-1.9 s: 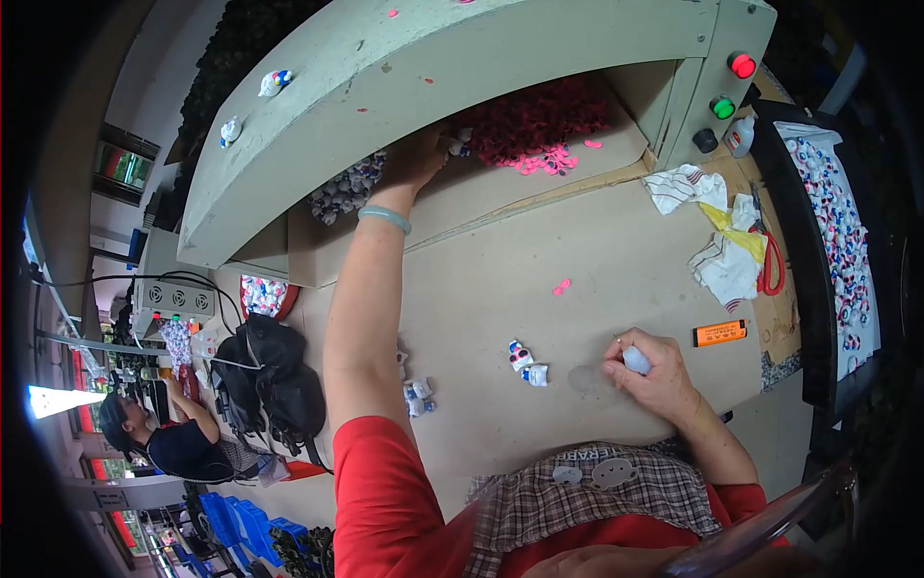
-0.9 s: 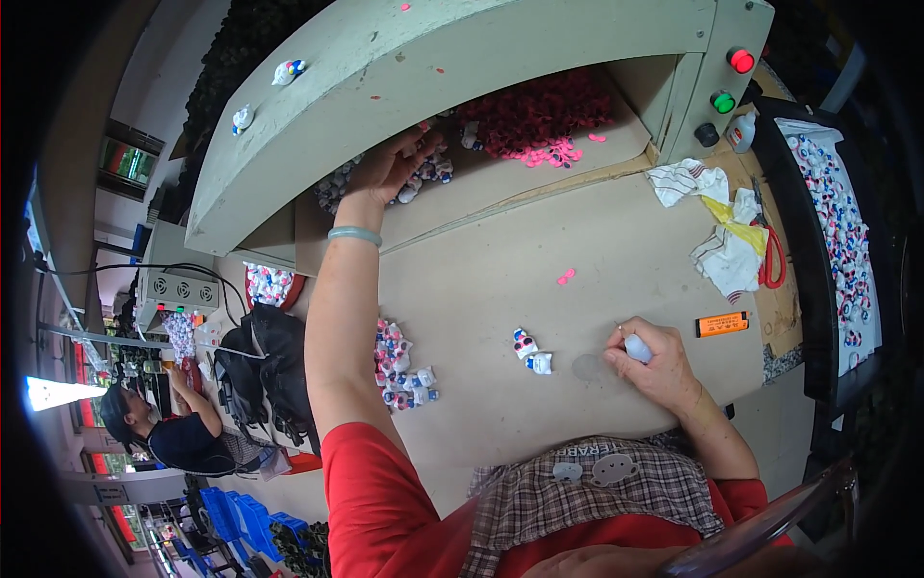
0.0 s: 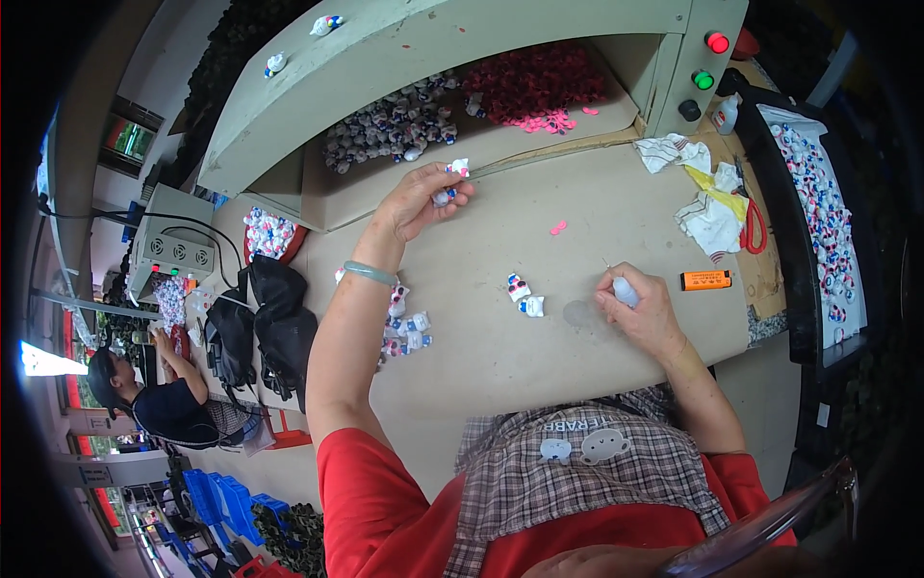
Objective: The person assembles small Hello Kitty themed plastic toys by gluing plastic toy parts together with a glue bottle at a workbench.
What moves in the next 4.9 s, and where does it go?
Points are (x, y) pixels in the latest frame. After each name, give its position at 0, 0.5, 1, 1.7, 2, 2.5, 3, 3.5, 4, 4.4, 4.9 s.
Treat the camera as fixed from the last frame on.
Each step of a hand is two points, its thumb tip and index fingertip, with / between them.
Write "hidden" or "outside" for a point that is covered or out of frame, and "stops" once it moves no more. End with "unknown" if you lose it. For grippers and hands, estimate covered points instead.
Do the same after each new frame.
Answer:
white Hello Kitty toy: (459, 168) (463, 155) (482, 141) stops
white Hello Kitty toy: (445, 197) (443, 167) hidden hidden hidden hidden hidden hidden hidden hidden hidden
white Hello Kitty toy: hidden hidden hidden hidden hidden hidden hidden hidden (458, 207) (489, 258) (504, 257)
left hand: (458, 175)/(461, 174) (467, 164)/(457, 158) (413, 110)/(418, 96) (394, 90)/(390, 79) (339, 124)/(341, 119) (385, 119)/(365, 107) (408, 124)/(403, 121) (412, 127)/(407, 117) (445, 215)/(439, 197) (480, 263)/(483, 241) (499, 255)/(493, 237)

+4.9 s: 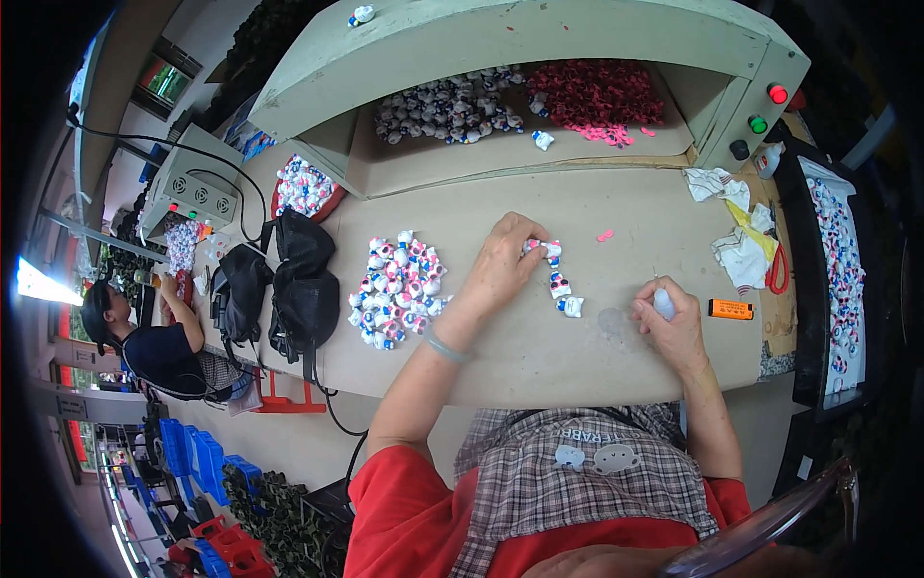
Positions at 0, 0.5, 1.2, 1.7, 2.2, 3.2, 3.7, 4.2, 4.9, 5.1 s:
translucent glue bottle: (663, 302) (665, 301) (650, 322) (586, 316) (611, 292) (666, 276) (867, 264) (685, 310) (639, 336) (643, 334)
Hello Kitty toy with sunglasses: (559, 286) (559, 286) (559, 286) (559, 286) (559, 286) (641, 269) hidden hidden hidden hidden
white Hello Kitty toy: hidden (511, 260) (524, 304) (511, 313) (518, 318) (512, 309) (545, 315) (543, 336) (561, 343) (562, 344)
left hand: (542, 253)/(539, 234) (513, 272)/(517, 241) (530, 313)/(530, 287) (517, 321)/(516, 297) (527, 323)/(529, 306) (517, 321)/(511, 294) (543, 324)/(540, 293) (540, 337)/(544, 311) (555, 350)/(563, 322) (560, 353)/(564, 325)
right hand: (637, 303)/(642, 301) (639, 304)/(644, 303) (636, 329)/(640, 302) (581, 316)/(573, 298) (590, 306)/(595, 302) (648, 283)/(642, 259) (864, 260)/(870, 238) (678, 310)/(683, 289) (623, 344)/(632, 312) (636, 337)/(646, 305)

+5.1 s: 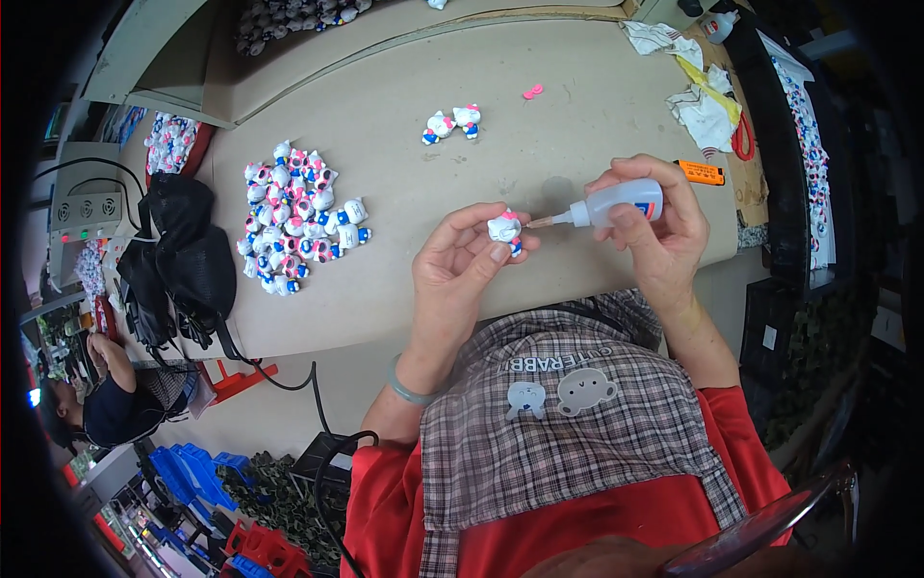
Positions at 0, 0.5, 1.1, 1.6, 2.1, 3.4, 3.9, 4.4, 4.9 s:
translucent glue bottle: (618, 204) (613, 223) (600, 225) (600, 224) (605, 222) (608, 142) (540, 92) (589, 194) (584, 216)
white Hello Kitty toy: (505, 231) (506, 230) (504, 225) (505, 228) (507, 229) (505, 222) (514, 225) (516, 218) (527, 228)
pink toy sunglasses: (533, 91) (533, 91) (533, 91) (533, 91) (533, 91) (533, 91) (532, 147) (530, 214) (534, 232)
left hand: (504, 243)/(502, 206) (507, 241)/(500, 204) (505, 238)/(497, 202) (503, 238)/(501, 205) (502, 237)/(505, 207) (500, 231)/(503, 199) (510, 236)/(514, 202) (512, 228)/(511, 193) (523, 241)/(525, 205)
right hand: (609, 208)/(615, 166) (601, 228)/(616, 183) (586, 231)/(605, 191) (587, 229)/(607, 187) (594, 228)/(611, 187) (592, 153)/(596, 130) (533, 99)/(538, 85) (548, 210)/(548, 206) (546, 232)/(554, 228)

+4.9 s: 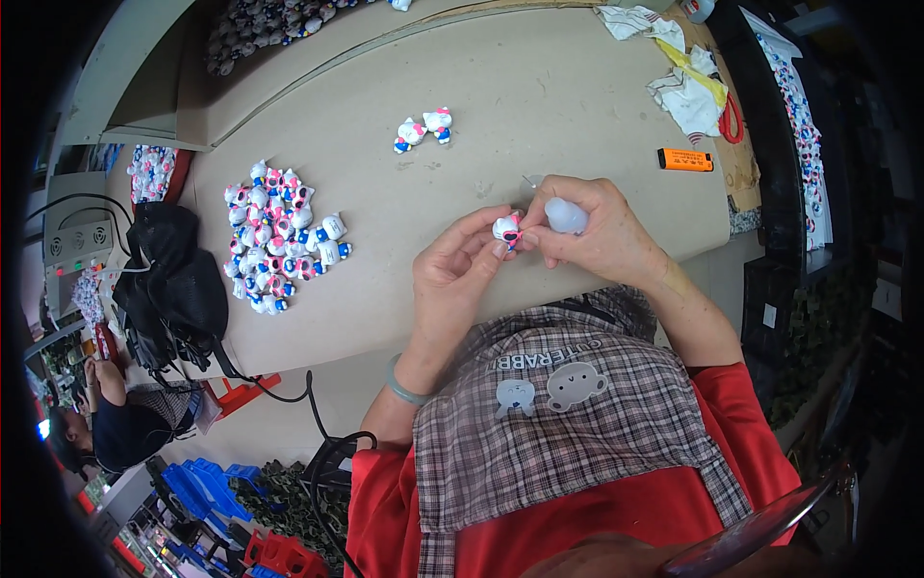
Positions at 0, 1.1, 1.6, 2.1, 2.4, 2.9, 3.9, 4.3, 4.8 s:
translucent glue bottle: (564, 215) (572, 207) (581, 200) (568, 217) (558, 230) (586, 208) (507, 205) (486, 214) (506, 221)
white Hello Kitty toy: (507, 231) (492, 229) (469, 231) (467, 226) (489, 232) hidden hidden hidden hidden
white Hello Kitty toy: (409, 134) (409, 134) (409, 134) (409, 134) (409, 134) (409, 134) hidden hidden (478, 233)
pink toy sunglasses: (513, 237) (495, 234) (472, 237) (485, 237) (494, 238) hidden hidden hidden hidden
left hand: (503, 245)/(504, 208) (477, 233)/(493, 200) (462, 232)/(477, 206) (468, 233)/(471, 201) (485, 243)/(483, 209) (310, 211)/(315, 176) (510, 227)/(504, 189) (508, 233)/(494, 210) (523, 240)/(507, 209)
right hand: (526, 235)/(534, 230) (529, 222)/(541, 217) (542, 213)/(552, 209) unknown

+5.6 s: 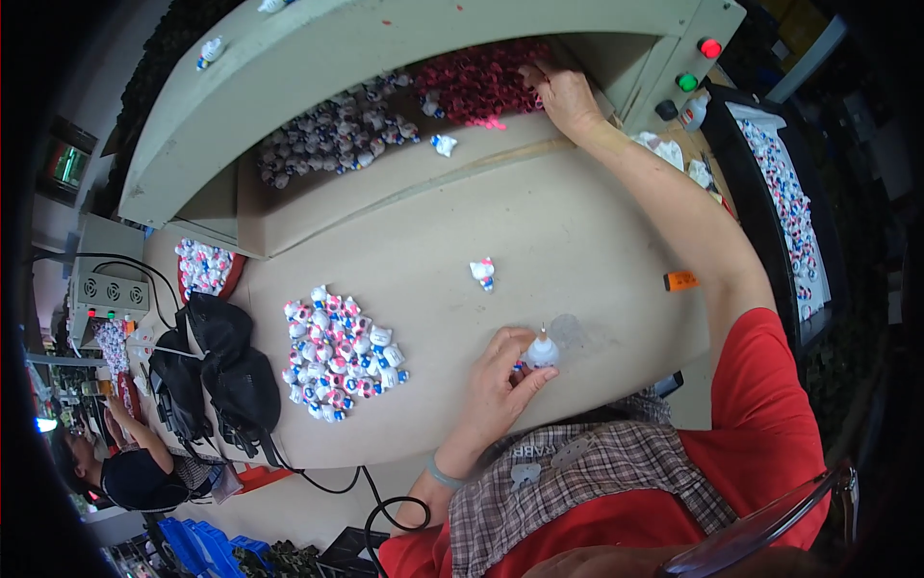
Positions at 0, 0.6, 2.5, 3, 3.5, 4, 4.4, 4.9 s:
translucent glue bottle: (541, 353) (541, 353) (530, 338) (596, 308) (611, 330) (617, 348) (609, 354) (603, 354)
left hand: (554, 368)/(538, 343) (556, 367)/(540, 340) (547, 358)/(534, 336) (542, 367)/(541, 330) (524, 372)/(527, 340) (524, 370)/(519, 336) stops
right hand: (526, 70)/(525, 68) (555, 240)/(556, 241) (580, 326)/(567, 269) (593, 322)/(577, 288) (606, 336)/(604, 303) (616, 354)/(619, 307) (604, 362)/(609, 316) (595, 360)/(605, 320)

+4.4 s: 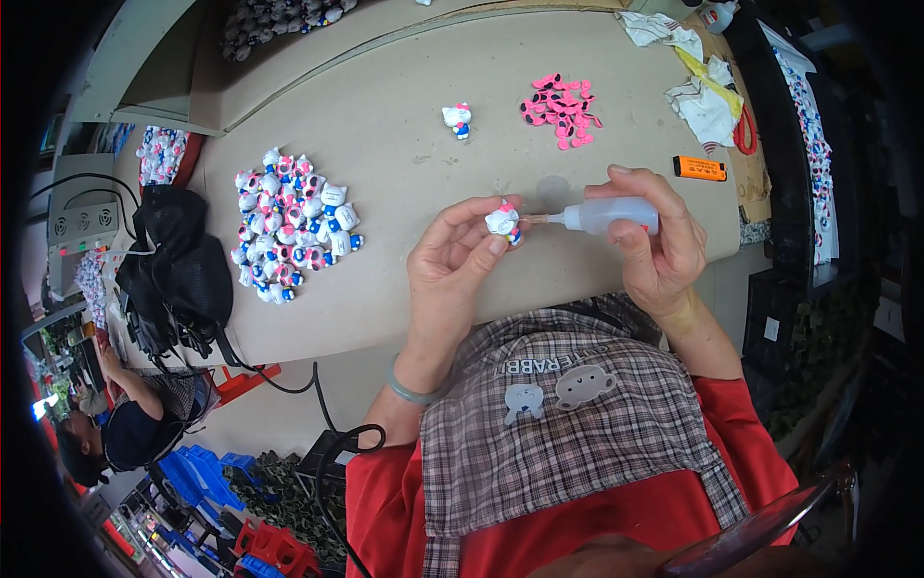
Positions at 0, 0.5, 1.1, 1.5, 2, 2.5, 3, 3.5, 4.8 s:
translucent glue bottle: (612, 217) (605, 215) (603, 216) (596, 220) (605, 216) (607, 215) (603, 215) (634, 149) (609, 147)
left hand: (503, 237)/(498, 199) (503, 232)/(496, 198) (500, 229)/(493, 195) (504, 229)/(501, 195) (497, 229)/(502, 193) (494, 227)/(503, 193) (494, 228)/(503, 190) (484, 226)/(493, 187) (493, 224)/(503, 184)
right hand: (605, 225)/(614, 169) (594, 222)/(609, 171) (590, 224)/(607, 172) (583, 227)/(600, 176) (591, 227)/(609, 174) (594, 225)/(612, 173) (593, 221)/(606, 172) (618, 157)/(626, 133) (604, 151)/(591, 133)

